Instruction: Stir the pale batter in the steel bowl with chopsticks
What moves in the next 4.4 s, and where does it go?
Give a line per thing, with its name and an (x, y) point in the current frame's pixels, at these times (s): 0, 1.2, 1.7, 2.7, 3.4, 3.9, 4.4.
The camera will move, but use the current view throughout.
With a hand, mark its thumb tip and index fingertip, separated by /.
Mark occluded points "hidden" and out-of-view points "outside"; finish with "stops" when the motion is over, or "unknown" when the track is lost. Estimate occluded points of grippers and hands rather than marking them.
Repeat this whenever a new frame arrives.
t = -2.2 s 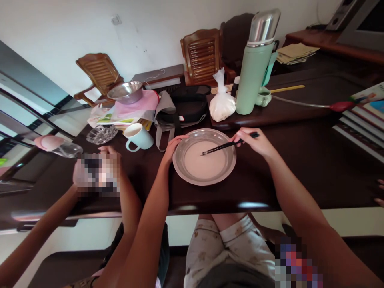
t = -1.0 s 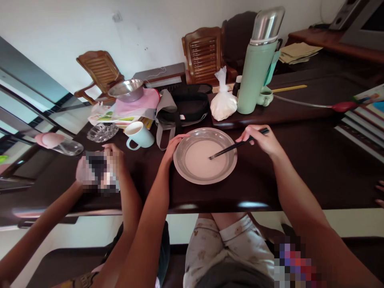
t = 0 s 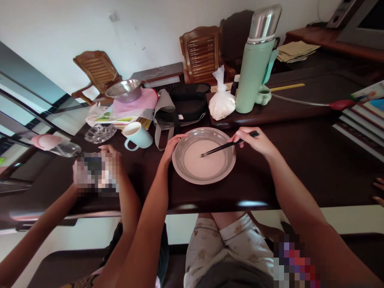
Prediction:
pair of black chopsticks: (229, 145) (238, 143) (235, 149) (236, 144) (236, 142) (234, 149) (225, 148)

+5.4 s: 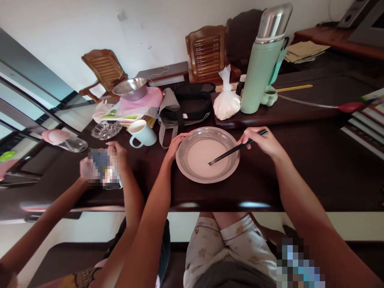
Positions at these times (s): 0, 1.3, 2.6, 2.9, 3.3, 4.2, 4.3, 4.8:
pair of black chopsticks: (238, 148) (232, 142) (237, 148) (240, 146) (240, 146) (228, 146) (236, 141) (239, 147)

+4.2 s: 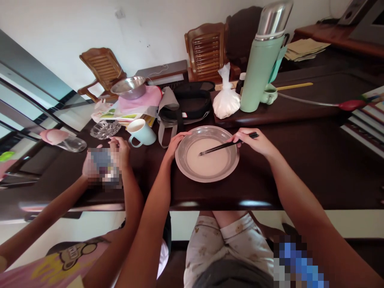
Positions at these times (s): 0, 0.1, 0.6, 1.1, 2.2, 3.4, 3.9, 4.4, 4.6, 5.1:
pair of black chopsticks: (229, 145) (236, 140) (239, 146) (229, 145) (229, 147) (230, 148) (234, 141) (234, 147) (232, 142) (236, 146)
left hand: (184, 136)/(191, 135) (184, 135)/(190, 135) (184, 134)/(190, 135) (185, 137)/(191, 135) (91, 153)/(109, 149) unknown

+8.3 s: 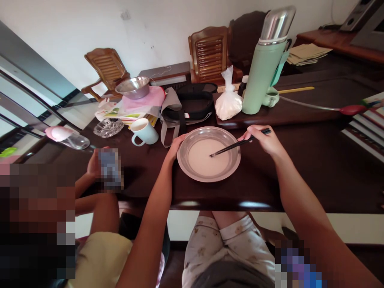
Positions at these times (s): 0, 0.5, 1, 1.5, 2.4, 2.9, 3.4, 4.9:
pair of black chopsticks: (240, 143) (230, 148) (236, 142) (237, 149) (229, 148) (238, 141) (239, 147) (240, 145)

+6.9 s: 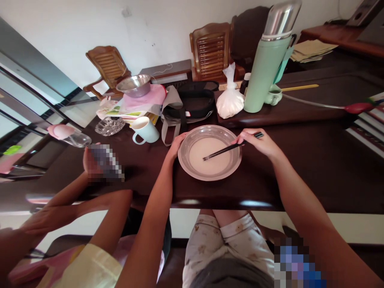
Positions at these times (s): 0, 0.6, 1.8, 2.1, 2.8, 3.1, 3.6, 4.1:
pair of black chopsticks: (233, 146) (242, 142) (238, 146) (243, 143) (243, 140) (235, 141) (243, 143) (233, 148)

